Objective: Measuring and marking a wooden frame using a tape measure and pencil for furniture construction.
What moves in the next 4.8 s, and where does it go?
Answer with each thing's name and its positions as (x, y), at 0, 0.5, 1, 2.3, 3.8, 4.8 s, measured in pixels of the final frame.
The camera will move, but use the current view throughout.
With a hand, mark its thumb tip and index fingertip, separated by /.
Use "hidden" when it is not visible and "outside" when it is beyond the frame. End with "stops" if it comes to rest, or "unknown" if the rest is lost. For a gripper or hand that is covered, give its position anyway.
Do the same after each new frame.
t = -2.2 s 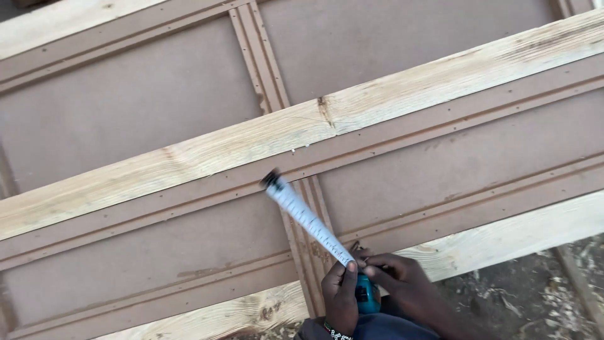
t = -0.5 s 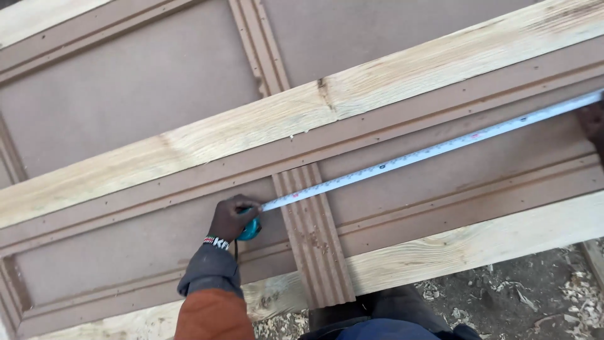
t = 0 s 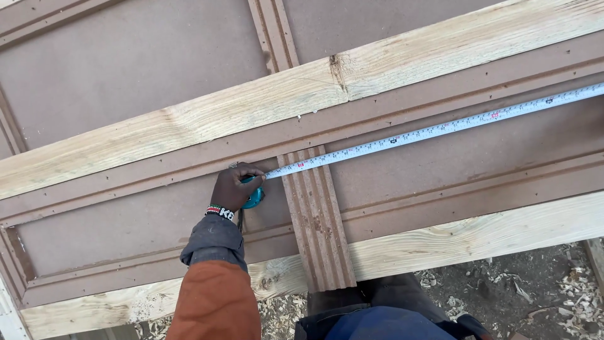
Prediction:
teal tape measure: (251, 194) (250, 192) (250, 193) (253, 192) (253, 192) (349, 273)
dark pencil: hidden (552, 136) (403, 175) (349, 188) (347, 188) hidden
left hand: (261, 175)/(264, 172) (262, 174)/(263, 172) (260, 176)/(262, 172) (261, 176)/(263, 171) (263, 175)/(263, 171) (328, 254)/(339, 252)

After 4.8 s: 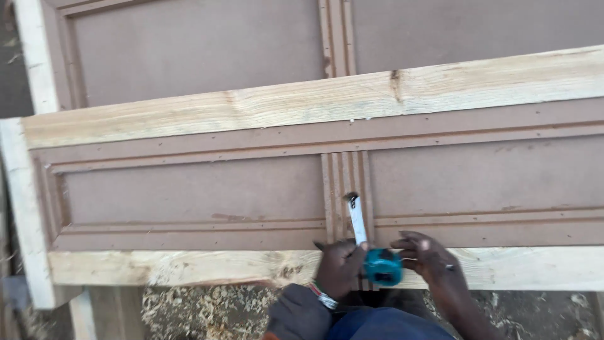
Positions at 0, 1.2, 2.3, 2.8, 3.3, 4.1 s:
teal tape measure: (382, 267) (480, 203) (421, 167) (418, 165) (426, 162) (422, 160)
left hand: (366, 246)/(374, 247) (193, 176)/(202, 179) (201, 172)/(209, 178) (205, 171)/(218, 178) (291, 193)/(299, 197) (329, 192)/(323, 182)
right hand: (430, 240)/(405, 238) (445, 195)/(448, 195) (407, 169)/(417, 172) (405, 165)/(416, 168) stops

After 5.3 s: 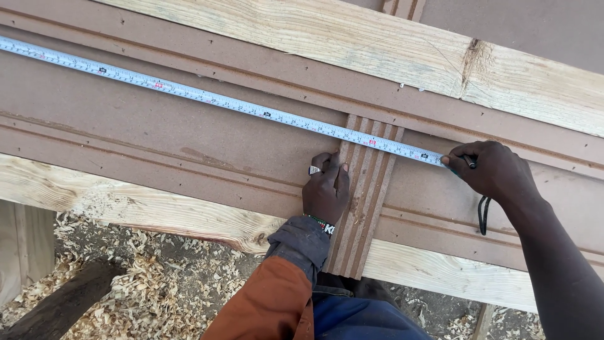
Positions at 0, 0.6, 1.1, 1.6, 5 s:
teal tape measure: (464, 163) (466, 161) (463, 161) (465, 161) (299, 157)
left hand: (343, 168)/(340, 152) (343, 167)/(339, 153) (341, 168)/(338, 152) (342, 169)/(341, 154) (298, 151)/(277, 147)
right hand: (443, 157)/(450, 162) (444, 155)/(451, 158) (443, 155)/(448, 158) (446, 155)/(450, 159) (556, 182)/(545, 190)

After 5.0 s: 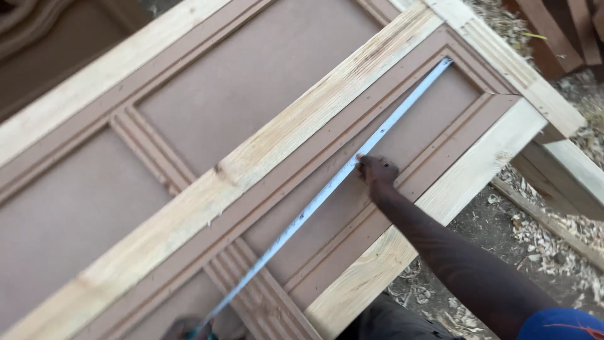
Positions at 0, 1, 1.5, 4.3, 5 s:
teal tape measure: (195, 332) (199, 298) (223, 322) (247, 276) (253, 262)
dark pencil: hidden (381, 148) (383, 168) hidden hidden
left hand: (211, 316)/(197, 328) (206, 279)/(203, 279) (230, 295)/(228, 295) (246, 274)/(246, 272) (255, 253)/(257, 252)
right hand: (361, 154)/(363, 163) (361, 143)/(370, 144) (359, 160)/(367, 160) (471, 73)/(479, 71) (450, 78)/(460, 76)

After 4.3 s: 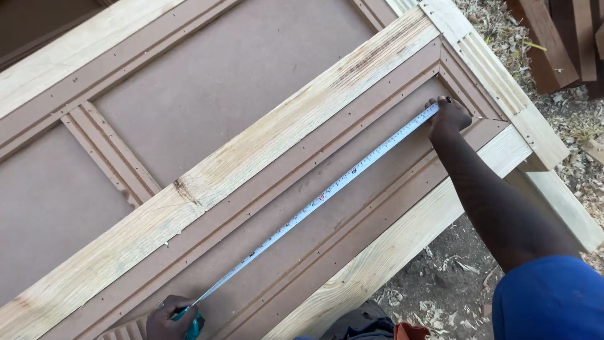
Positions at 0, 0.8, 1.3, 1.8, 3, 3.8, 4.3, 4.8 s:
teal tape measure: (190, 321) (199, 302) (187, 297) (188, 294) (187, 288) stops
left hand: (195, 309)/(195, 306) (206, 286)/(208, 284) (188, 282)/(187, 283) (187, 279)/(186, 281) (189, 281)/(189, 279) stops
right hand: (442, 103)/(450, 101) (422, 105)/(432, 104) unknown

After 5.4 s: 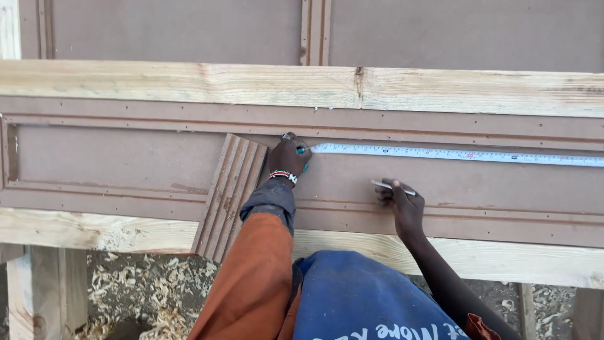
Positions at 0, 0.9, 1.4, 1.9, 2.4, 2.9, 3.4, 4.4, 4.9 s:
teal tape measure: (302, 157) (240, 205) (220, 228) (216, 206) (232, 202) (246, 185) (263, 194) (282, 198) (282, 198)
dark pencil: (394, 188) (405, 222) (368, 227) hidden hidden hidden (384, 209) (344, 202) (342, 201)
left hand: (306, 151)/(306, 151) (252, 192)/(250, 191) (237, 212)/(236, 212) (233, 194)/(230, 190) (244, 195)/(239, 191) (254, 178)/(252, 178) (273, 182)/(267, 187) (292, 182)/(285, 188) (292, 182)/(285, 187)
right hand: (395, 181)/(384, 181) (411, 205)/(395, 208) (378, 206)/(373, 213) (467, 201)/(465, 208) (487, 202)/(479, 198) (480, 194)/(484, 200) (378, 204)/(375, 202) (338, 201)/(336, 195) (338, 199)/(333, 193)

